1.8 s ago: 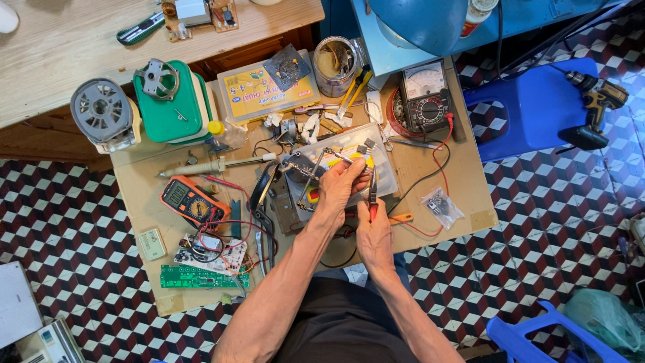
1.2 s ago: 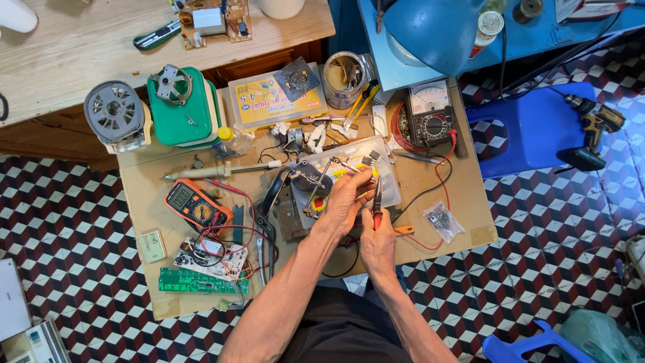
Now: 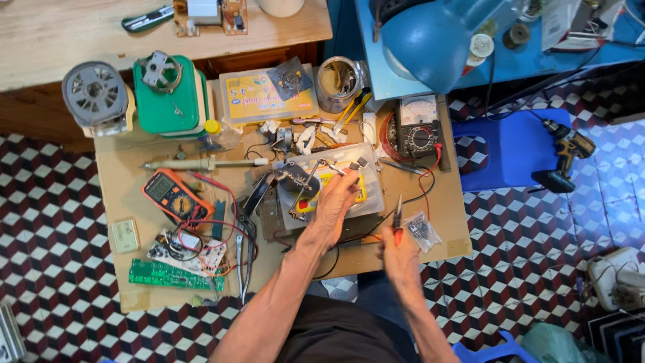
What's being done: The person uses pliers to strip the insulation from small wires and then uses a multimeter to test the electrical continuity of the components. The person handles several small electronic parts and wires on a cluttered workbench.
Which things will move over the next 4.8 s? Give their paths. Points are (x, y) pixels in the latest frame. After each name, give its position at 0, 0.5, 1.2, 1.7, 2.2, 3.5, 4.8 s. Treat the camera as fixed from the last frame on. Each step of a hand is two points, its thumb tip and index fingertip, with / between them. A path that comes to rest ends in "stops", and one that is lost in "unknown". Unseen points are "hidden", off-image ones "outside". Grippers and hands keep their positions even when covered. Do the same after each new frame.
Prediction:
red and black needle-nose pliers: (397, 222) (421, 203) (444, 190) stops
black multimeter probe: (353, 239) (353, 239) (309, 241) (336, 291) (392, 302) (335, 222) (343, 211)
red multimeter probe: hidden (326, 231) (326, 231) (391, 263) (564, 282) (420, 173) (420, 172)
left hand: (353, 172)/(358, 170) (335, 277)/(340, 277) (308, 239)/(311, 244) (336, 287)/(319, 279) (390, 275)/(376, 261) (348, 198)/(344, 193) (357, 192)/(350, 192)
right hand: (384, 228)/(382, 233) (430, 214)/(428, 194) (343, 235)/(340, 220) (397, 244)/(391, 236) (486, 229)/(482, 216) (384, 174)/(382, 170) (379, 176)/(377, 174)

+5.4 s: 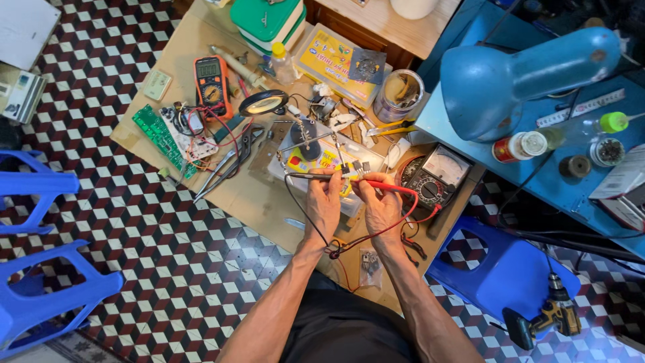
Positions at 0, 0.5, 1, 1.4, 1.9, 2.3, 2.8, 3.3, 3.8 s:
red multimeter probe: (388, 187) (393, 186) (380, 172) (379, 173) (376, 171) (374, 171) (391, 176) (388, 177) (384, 178)
right hand: (364, 182)/(365, 179) (369, 179)/(369, 177) (355, 173)/(356, 171) (355, 175)/(356, 171) (355, 173)/(356, 169) (355, 173)/(357, 171) stops

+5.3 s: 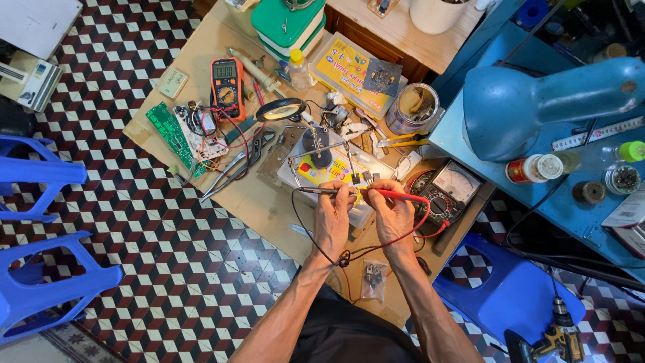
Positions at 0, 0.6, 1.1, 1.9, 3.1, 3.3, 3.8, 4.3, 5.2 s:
black multimeter probe: (322, 191) (320, 189) (322, 189) (321, 188) (327, 187) (329, 186) (326, 185) (338, 223) (356, 250)
red multimeter probe: (397, 195) (396, 197) (397, 197) (393, 198) (390, 196) (388, 198) (385, 199) (402, 227) (396, 274)
left hand: (343, 188)/(344, 188) (343, 187)/(343, 185) (346, 187)/(343, 186) (346, 187)/(345, 185) (350, 186)/(346, 183) (350, 186)/(347, 184) (350, 185)/(346, 183) (347, 228)/(346, 219) (349, 172)/(352, 178)
right hand: (374, 191)/(373, 187) (374, 192)/(373, 191) (375, 193)/(373, 191) (374, 194)/(373, 191) (371, 194)/(371, 191) (370, 196)/(370, 192) (370, 197)/(371, 193) (389, 225)/(391, 217) (354, 193)/(347, 196)

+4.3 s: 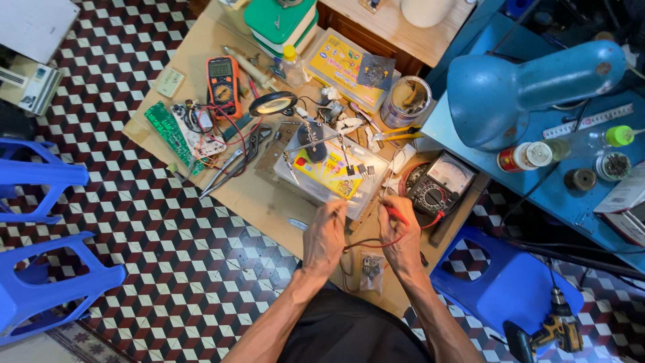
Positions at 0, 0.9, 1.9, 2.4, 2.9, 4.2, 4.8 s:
black multimeter probe: (334, 212) (354, 237) stops
red multimeter probe: (396, 213) (394, 264) stops
small clear plastic parts bag: (372, 272) (372, 272) (372, 272) (372, 274) (370, 278) (391, 246) (378, 240)
left hand: (342, 214)/(340, 206) (342, 160)/(346, 167) (331, 222)/(336, 224) (353, 266)/(356, 258) (378, 267)/(377, 261) (364, 241)/(372, 241) (376, 226)/(379, 230)
right hand: (382, 210)/(384, 203) (347, 181)/(342, 184) (398, 221)/(387, 231) (366, 282)/(389, 278) (374, 282)/(380, 279) (404, 244)/(397, 243) (390, 245)/(389, 242)

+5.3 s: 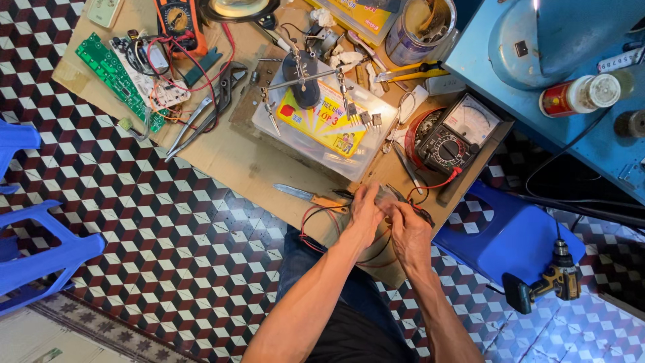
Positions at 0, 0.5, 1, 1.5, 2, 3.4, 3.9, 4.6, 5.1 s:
red and black needle-nose pliers: (419, 211) (419, 211) (419, 211) (419, 211) (419, 211) (423, 237) (447, 227) (419, 187) (430, 197)
small clear plastic parts bag: (387, 203) (386, 202) (410, 226) (392, 229) (392, 229) hidden hidden hidden hidden
small black electronic component: hidden hidden hidden hidden (371, 205) (364, 174) (398, 125) (414, 101) (420, 110)
left hand: (373, 187)/(367, 185) (364, 208)/(362, 200) (361, 215)/(361, 208) (378, 205)/(366, 201) (380, 208)/(368, 200) (357, 176)/(359, 167) (387, 131)/(390, 118) (410, 92)/(413, 80) (415, 100)/(419, 95)
right hand: (395, 209)/(394, 203) (395, 206)/(394, 204) (423, 232)/(413, 236) (421, 223)/(426, 216) (387, 236)/(390, 217) (417, 237)/(413, 241) (421, 227)/(403, 217) (406, 193)/(386, 198) (414, 195)/(388, 197)

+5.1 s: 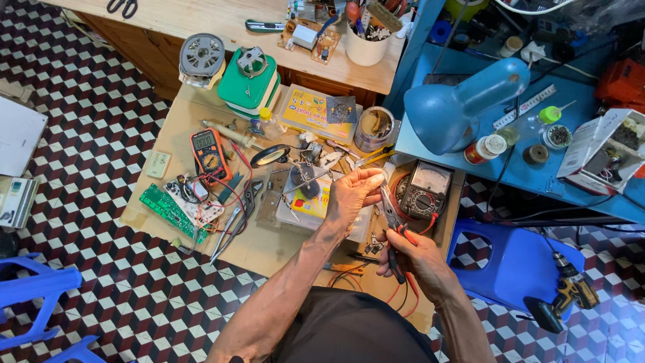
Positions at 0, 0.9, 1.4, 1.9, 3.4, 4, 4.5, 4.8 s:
red and black needle-nose pliers: (395, 228) (396, 226) (401, 221) (406, 222) (411, 225) (404, 225) (400, 221) (394, 219)
small black electronic component: (383, 182) (387, 183) (392, 180) (396, 181) (394, 172) (388, 167) (381, 171) (381, 173)
left hand: (377, 177)/(380, 173) (382, 179)/(387, 187) (386, 177)/(391, 184) (391, 178)/(395, 186) (386, 169)/(393, 174) (377, 163)/(388, 166) (377, 170)/(381, 170) (376, 171)/(379, 171)
right hand: (393, 232)/(380, 239) (395, 228)/(383, 241) (399, 230)/(386, 239) (405, 228)/(392, 238) (410, 232)/(390, 241) (403, 234)/(384, 241) (399, 226)/(381, 235) (393, 225)/(377, 235)

